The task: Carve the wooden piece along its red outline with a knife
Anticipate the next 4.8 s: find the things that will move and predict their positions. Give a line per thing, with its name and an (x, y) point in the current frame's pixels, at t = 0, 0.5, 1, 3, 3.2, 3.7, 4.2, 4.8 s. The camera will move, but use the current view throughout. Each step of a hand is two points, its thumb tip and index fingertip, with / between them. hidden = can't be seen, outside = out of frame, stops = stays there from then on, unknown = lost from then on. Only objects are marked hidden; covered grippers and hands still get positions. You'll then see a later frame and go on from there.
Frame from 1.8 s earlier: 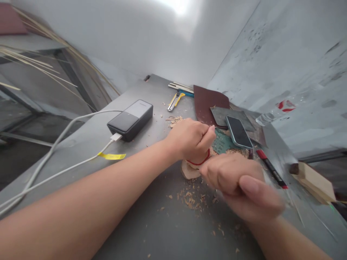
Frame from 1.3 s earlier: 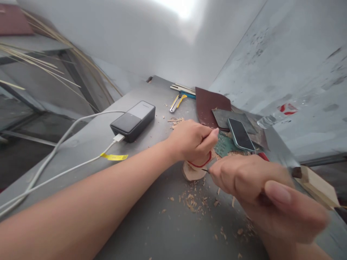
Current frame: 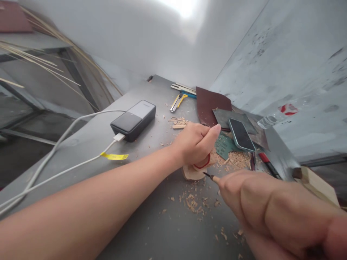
wood-handled carving knife: (217, 180) (211, 175) (219, 178) (217, 176) (215, 173) (210, 174) (208, 172) (207, 171)

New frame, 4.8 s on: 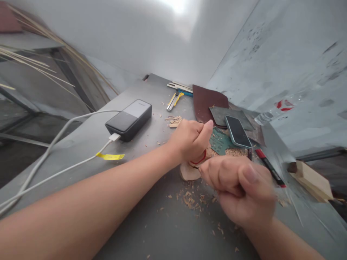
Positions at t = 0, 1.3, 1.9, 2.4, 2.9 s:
wooden piece with red outline and flower: (200, 157) (195, 145) (188, 132) (195, 136) (187, 128)
plain oval wooden piece: (190, 171) (192, 172) (196, 150) (199, 149) (223, 132)
left hand: (214, 123)/(196, 146) (201, 110)/(194, 131) (188, 101)/(188, 124) (194, 101)/(193, 127) (181, 91)/(187, 119)
right hand: (259, 158)/(250, 199) (201, 167)/(217, 171) (206, 156)/(195, 138) (206, 156)/(199, 135) (220, 137)/(228, 125)

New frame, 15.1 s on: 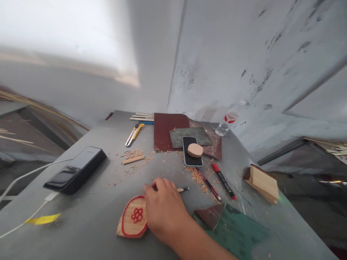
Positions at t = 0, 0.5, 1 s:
wood-handled carving knife: (172, 191) (184, 202) (174, 217)
right hand: (147, 198)/(144, 191) (153, 195)/(151, 187) (189, 156)/(194, 144)

